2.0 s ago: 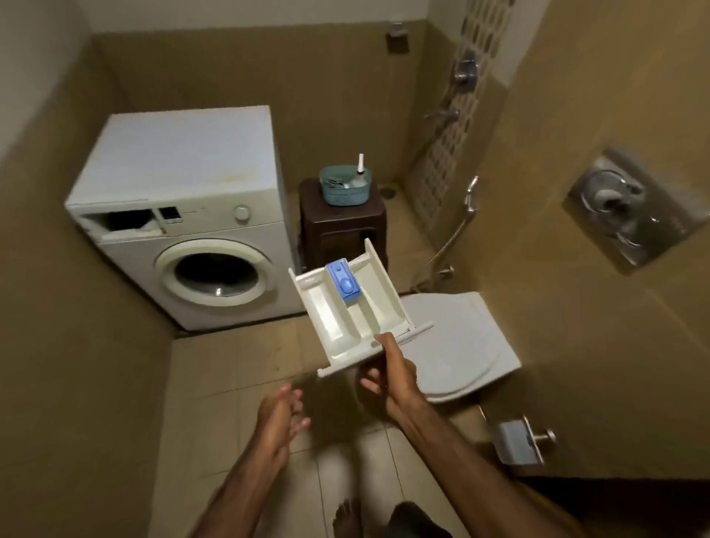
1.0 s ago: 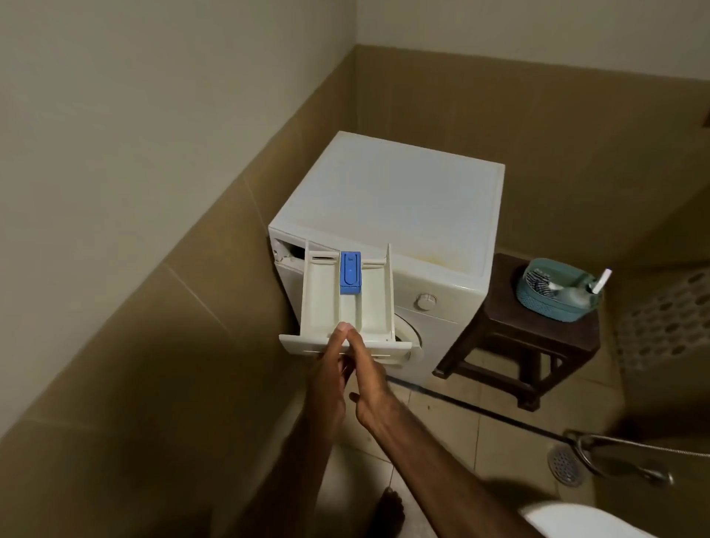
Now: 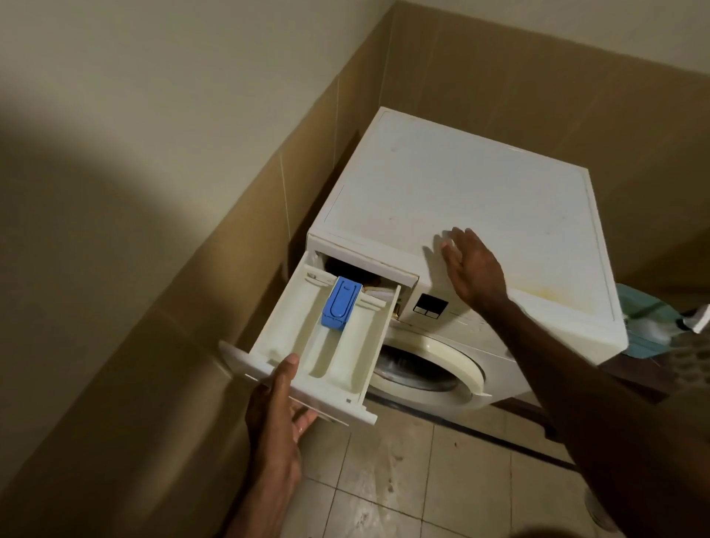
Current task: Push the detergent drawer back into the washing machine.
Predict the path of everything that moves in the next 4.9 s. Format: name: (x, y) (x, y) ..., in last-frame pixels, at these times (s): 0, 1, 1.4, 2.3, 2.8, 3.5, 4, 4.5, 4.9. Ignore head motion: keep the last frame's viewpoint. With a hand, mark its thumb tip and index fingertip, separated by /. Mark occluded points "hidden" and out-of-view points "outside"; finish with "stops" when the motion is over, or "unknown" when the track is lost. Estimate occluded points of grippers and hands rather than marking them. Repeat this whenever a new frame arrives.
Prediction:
white detergent drawer with blue insert: (322, 338) (333, 332) (335, 330) (346, 315) (358, 281) (359, 278) (361, 278) (348, 306) (345, 318)
left hand: (296, 366)/(286, 360) (307, 343)/(302, 351) (311, 335)/(303, 345) (335, 309)/(318, 314) (352, 276)/(344, 277) (311, 298)/(337, 304) (360, 266)/(360, 265) (334, 324)/(333, 313) (329, 337)/(328, 324)
right hand: (450, 241)/(452, 238) (432, 254)/(442, 248) (432, 255)/(442, 246) (438, 251)/(444, 243) (449, 245)/(445, 234) stops

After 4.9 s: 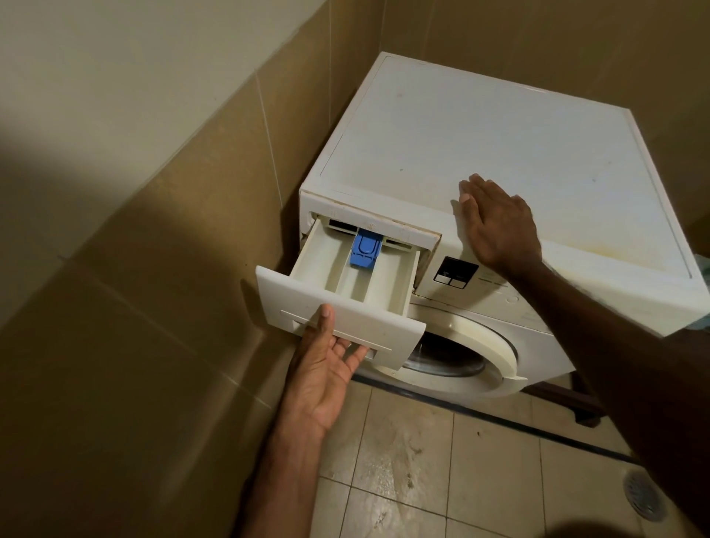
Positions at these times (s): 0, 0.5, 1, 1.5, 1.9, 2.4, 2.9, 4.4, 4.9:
white detergent drawer with blue insert: (351, 291) (365, 245) (367, 245) (367, 243) (358, 272) (352, 288) (366, 244) (406, 205) (406, 205)
left hand: (332, 313)/(331, 300) (362, 234)/(361, 233) (335, 253)/(351, 259) (365, 227)/(367, 228) (338, 282)/(333, 275) (330, 309)/(329, 297) (363, 232)/(363, 231) (592, 223)/(573, 193) outside
right hand: (473, 197)/(465, 192) (473, 193)/(466, 186) (471, 194)/(467, 184) (472, 195)/(468, 185) (473, 195)/(469, 184) (474, 193)/(469, 185) (473, 193)/(468, 184) (679, 235)/(677, 231) outside

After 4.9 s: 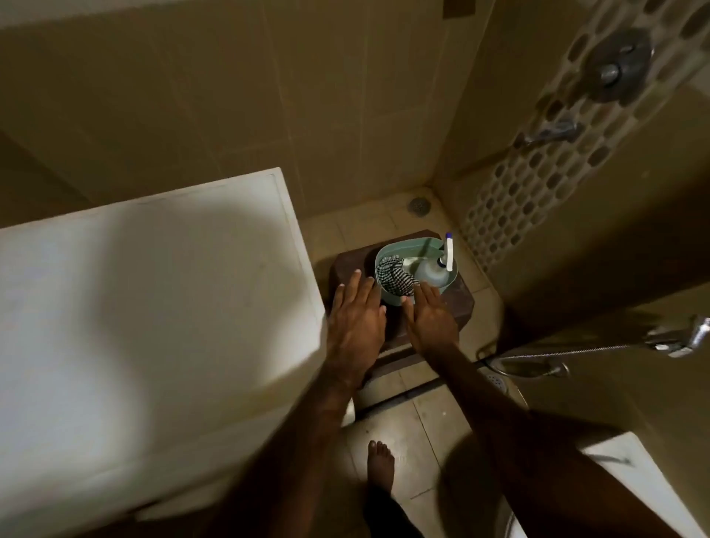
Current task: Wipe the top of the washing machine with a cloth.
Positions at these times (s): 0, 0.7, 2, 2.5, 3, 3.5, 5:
black and white checkered cloth: (394, 275) (390, 273) (308, 359) (354, 356) (301, 408) (284, 429) (230, 437)
left hand: (382, 310)/(374, 289) (382, 296)/(377, 286) (286, 309)/(298, 329) (161, 372)/(163, 342) (138, 389)/(143, 349) (140, 386)/(145, 345) (97, 397)/(104, 359)
right hand: (406, 298)/(417, 291) (406, 276)/(407, 276) (295, 337)/(287, 330) (339, 374)/(355, 345) (279, 433)/(311, 401) (256, 453)/(270, 402) (189, 463)/(207, 413)

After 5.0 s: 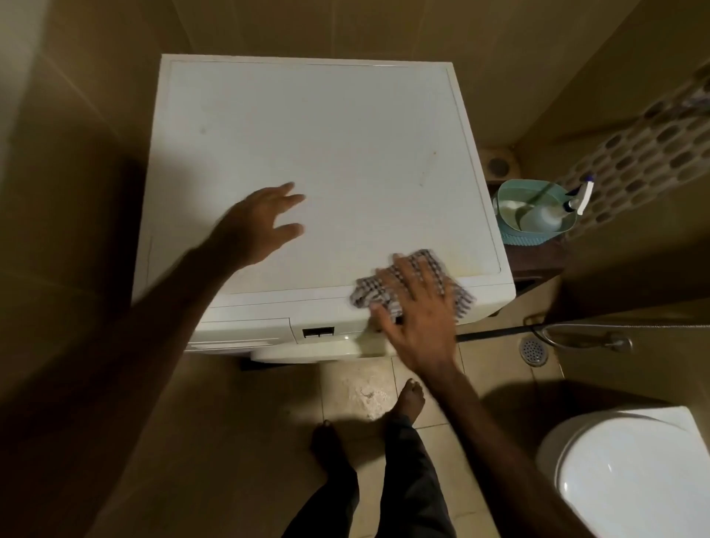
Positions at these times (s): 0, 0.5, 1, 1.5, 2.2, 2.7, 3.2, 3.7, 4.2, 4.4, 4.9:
black and white checkered cloth: (413, 289) (395, 301) (384, 286) (296, 295) (169, 286) (172, 226) (212, 320) (331, 275) (481, 255) (472, 231) (515, 198)
left hand: (299, 225)/(300, 196) (219, 245)/(211, 221) (169, 258)/(167, 229) (167, 259)/(155, 226) (111, 260)/(124, 251) (71, 260)/(98, 263) (106, 262)/(128, 267) (257, 244)/(256, 228) (401, 241)/(404, 225) (451, 224)/(448, 213) (533, 186)/(509, 194)
right hand: (374, 302)/(386, 268) (357, 313)/(369, 273) (346, 295)/(353, 263) (255, 313)/(259, 277) (136, 324)/(127, 282) (113, 279)/(128, 238) (219, 352)/(169, 348) (299, 274)/(317, 242) (458, 242)/(482, 222) (464, 217)/(493, 198) (504, 197)/(541, 175)

